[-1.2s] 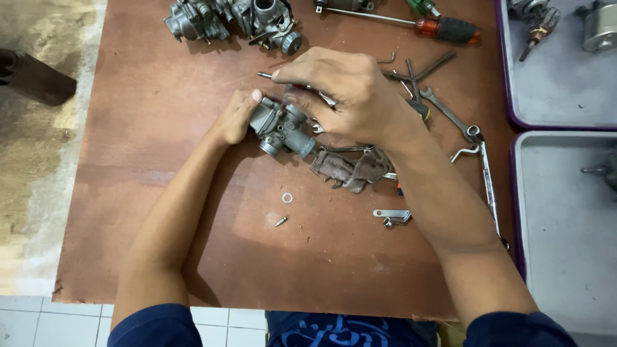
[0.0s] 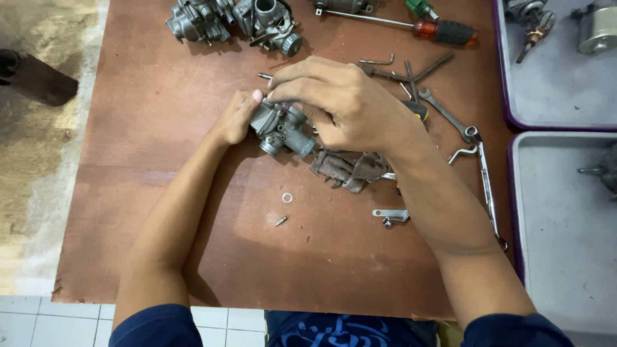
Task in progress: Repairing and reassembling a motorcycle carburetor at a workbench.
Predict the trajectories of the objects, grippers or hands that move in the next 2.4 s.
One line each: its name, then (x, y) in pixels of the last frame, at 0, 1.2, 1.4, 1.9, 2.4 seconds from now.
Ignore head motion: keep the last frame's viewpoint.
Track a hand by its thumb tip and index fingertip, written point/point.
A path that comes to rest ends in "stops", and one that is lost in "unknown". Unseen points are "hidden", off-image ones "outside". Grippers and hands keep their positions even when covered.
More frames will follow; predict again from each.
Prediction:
right hand: (304, 107)/(277, 95) (284, 99)/(269, 82) (286, 100)/(269, 73) (289, 102)/(269, 79) (296, 107)/(269, 80)

